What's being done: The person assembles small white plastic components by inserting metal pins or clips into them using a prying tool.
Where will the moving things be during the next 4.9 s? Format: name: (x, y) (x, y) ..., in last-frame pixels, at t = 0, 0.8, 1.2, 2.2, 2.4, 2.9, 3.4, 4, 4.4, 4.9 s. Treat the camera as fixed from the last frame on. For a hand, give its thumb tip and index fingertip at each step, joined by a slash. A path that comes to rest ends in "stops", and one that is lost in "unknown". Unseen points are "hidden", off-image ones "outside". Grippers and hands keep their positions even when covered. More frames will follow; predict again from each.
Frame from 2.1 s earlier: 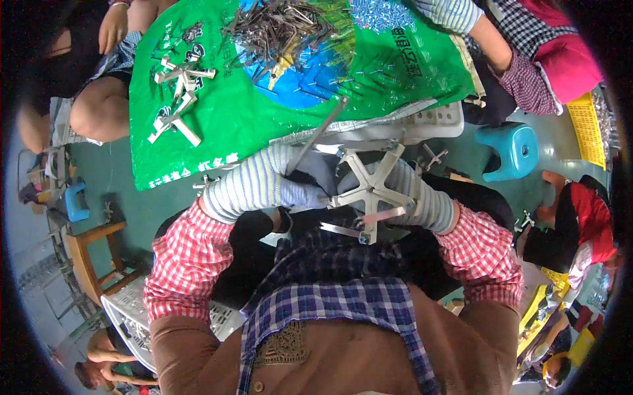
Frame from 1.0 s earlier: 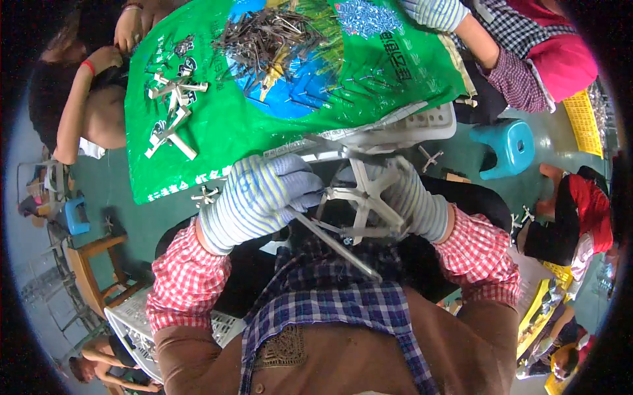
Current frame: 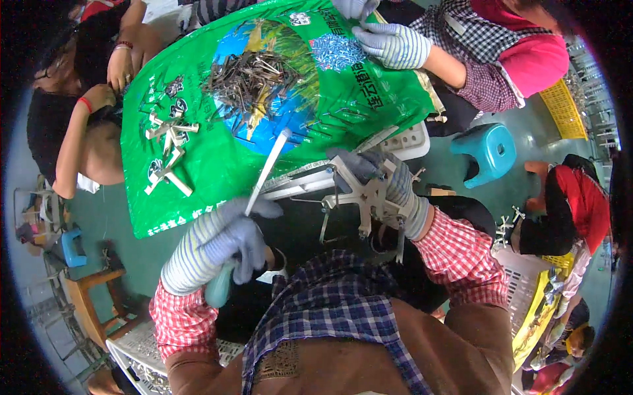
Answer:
screwdriver with teal handle: (249, 210) (273, 239) (273, 241) (268, 227) (267, 225) (261, 228) (270, 226) (256, 226) (274, 223) (257, 232)
white five-armed plastic piece with metal clips: (370, 197) (371, 190) (367, 192) (357, 207) (355, 205) (360, 215) (356, 215) (359, 212) (354, 215) (364, 217)
left hand: (246, 216)/(266, 209) (274, 250)/(293, 222) (275, 247)/(294, 222) (265, 239)/(283, 212) (261, 237)/(277, 211) (259, 239)/(276, 208) (277, 230)/(281, 214) (274, 224)/(285, 197) (286, 226)/(291, 212) (282, 231)/(294, 206)
right hand: (351, 182)/(335, 154) (351, 173)/(333, 141) (349, 179)/(334, 143) (352, 186)/(335, 159) (349, 189)/(333, 160) (354, 202)/(342, 176) (357, 199)/(339, 166) (353, 219)/(350, 204) (357, 203)/(340, 171) (361, 225)/(347, 203)

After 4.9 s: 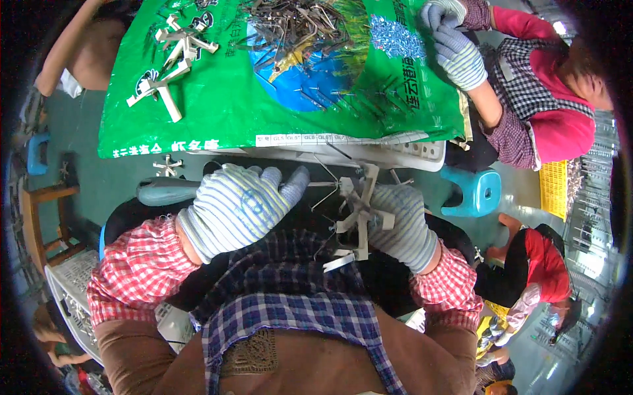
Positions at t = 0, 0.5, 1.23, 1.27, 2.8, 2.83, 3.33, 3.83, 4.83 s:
screwdriver with teal handle: (242, 189) (245, 171) (209, 195) (153, 199) (56, 195) (58, 191) (196, 163) (243, 180) (345, 229)
white five-armed plastic piece with metal clips: (363, 209) (403, 199) (173, 121) (112, 141) hidden hidden hidden hidden hidden
white five-armed plastic piece: hidden hidden hidden hidden hidden hidden (427, 269) (412, 266) (412, 276)
left hand: (272, 196)/(294, 172) (286, 184)/(294, 162) (207, 195)/(204, 175) (157, 187)/(161, 174) (56, 179)/(75, 178) (56, 170)/(76, 167) (227, 162)/(211, 161) (265, 161)/(262, 162) (385, 261)/(421, 191)
right hand: (356, 217)/(350, 189) (404, 215)/(373, 180) (321, 181)/(302, 149) (316, 174)/(298, 147) (460, 237)/(458, 234) (448, 246)/(445, 245) (413, 272)/(423, 278) (418, 266)/(426, 268) (449, 237)/(455, 225)

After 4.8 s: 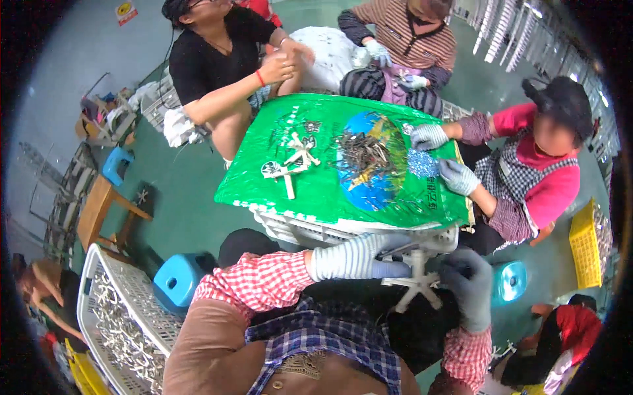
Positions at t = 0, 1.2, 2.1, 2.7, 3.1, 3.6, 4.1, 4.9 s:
screwdriver with teal handle: (381, 254) (349, 196) (358, 195) (344, 186) (349, 187) (352, 189) (355, 186) (358, 191)
white five-armed plastic piece: (418, 282) (417, 227) (426, 230) (401, 224) (404, 221) (420, 220) (399, 231) (394, 233)
left hand: (401, 272)/(419, 235) (362, 197)/(352, 192) (366, 200)/(362, 194) (363, 197)/(360, 197) (367, 200)/(367, 199) (375, 195)/(370, 195) (374, 195)/(368, 195) (379, 200)/(371, 200)
right hand: (445, 270)/(448, 262) (412, 233)/(410, 214) (403, 227)/(404, 212) (394, 222)/(397, 200) (394, 226)/(403, 205) (410, 220)/(414, 195) (394, 229)/(391, 207) (390, 229)/(390, 208)

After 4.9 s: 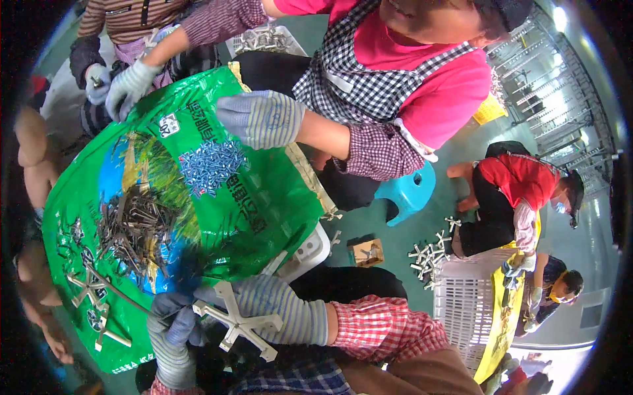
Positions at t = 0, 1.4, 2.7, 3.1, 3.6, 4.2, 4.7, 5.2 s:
screwdriver with teal handle: (158, 318) (166, 328) (197, 354) (142, 337) (206, 382) (211, 380) (218, 377) (221, 368)
white five-armed plastic piece: (237, 324) (254, 323) (269, 319) (276, 292) (277, 286) (268, 295) (273, 297) (274, 320)
bent metal clip: hidden (207, 343) (225, 342) (219, 302) (230, 289) (225, 305) (231, 311) (236, 324)
left hand: (185, 307)/(181, 301) (200, 327)/(197, 332) (233, 369)/(229, 348) (144, 349)/(164, 324) (210, 394)/(205, 353) (216, 390)/(210, 353) (222, 385)/(219, 354) (227, 377)/(221, 346)
right hand: (229, 322)/(207, 295) (241, 317)/(215, 303) (277, 341)/(248, 330) (268, 277)/(239, 274) (256, 289)/(236, 274) (264, 298)/(245, 290) (264, 302)/(253, 290) (265, 305)/(256, 295)

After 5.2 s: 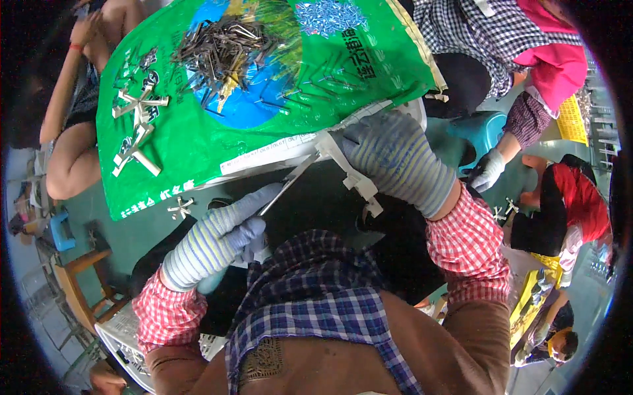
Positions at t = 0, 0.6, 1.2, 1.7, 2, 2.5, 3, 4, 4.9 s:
screwdriver with teal handle: (259, 217) (249, 208) (258, 212) (235, 215) (210, 185) (243, 102) (225, 99) (203, 155) (225, 162)
white five-armed plastic piece: (351, 176) (350, 186) (346, 203) (355, 180) (375, 155) (386, 154) (391, 144) (346, 162) (340, 188)
bent metal clip: (305, 166) (311, 185) (312, 190) (322, 190) (333, 166) (344, 113) (345, 114) (361, 111) (360, 116)
bent metal clip: hidden hidden hidden hidden hidden hidden (260, 113) (262, 181) (275, 190)
left hand: (262, 228)/(271, 193) (245, 229)/(267, 185) (269, 212)/(280, 196) (257, 211)/(276, 185) (238, 171)/(237, 151) (272, 92)/(251, 85) (253, 94)/(236, 84) (259, 156)/(259, 146) (274, 176)/(266, 167)
right hand: (350, 154)/(343, 139) (348, 178)/(352, 168) (350, 187)/(337, 160) (357, 194)/(360, 175) (364, 172)/(361, 152) (366, 158)/(360, 135) (354, 145)/(358, 103) (320, 153)/(305, 131) (316, 186)/(303, 151)

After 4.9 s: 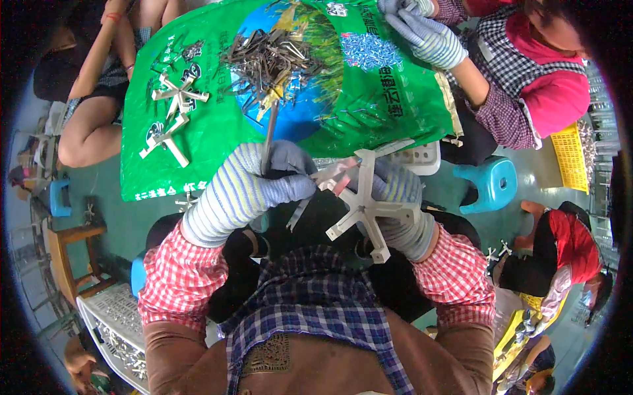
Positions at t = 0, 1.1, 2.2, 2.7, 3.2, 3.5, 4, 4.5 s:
screwdriver with teal handle: (265, 168) (268, 183) (262, 255) (264, 253) (259, 255) (250, 234) (252, 221) (278, 222)
white five-armed plastic piece: (363, 208) (388, 177) (394, 189) (393, 193) (394, 196) (383, 202) (373, 212) (387, 213)
bent metal clip: (390, 149) (387, 117) (410, 180) (401, 192) (390, 210) (355, 218) (340, 200) (358, 205)
bent metal clip: (306, 201) (311, 168) (354, 180) (350, 184) (348, 190) (330, 192) (335, 181) (347, 185)
left hand: (309, 188)/(301, 179) (282, 139)/(308, 166) (259, 274)/(271, 223) (263, 266)/(277, 220) (264, 265)/(279, 223) (256, 243)/(271, 207) (251, 230)/(265, 203) (291, 220)/(305, 211)
right hand: (341, 204)/(337, 171) (361, 184)/(350, 159) (369, 176)/(364, 135) (370, 185)/(366, 139) (376, 180)/(366, 141) (378, 182)/(357, 151) (371, 200)/(359, 173) (384, 198)/(376, 174)

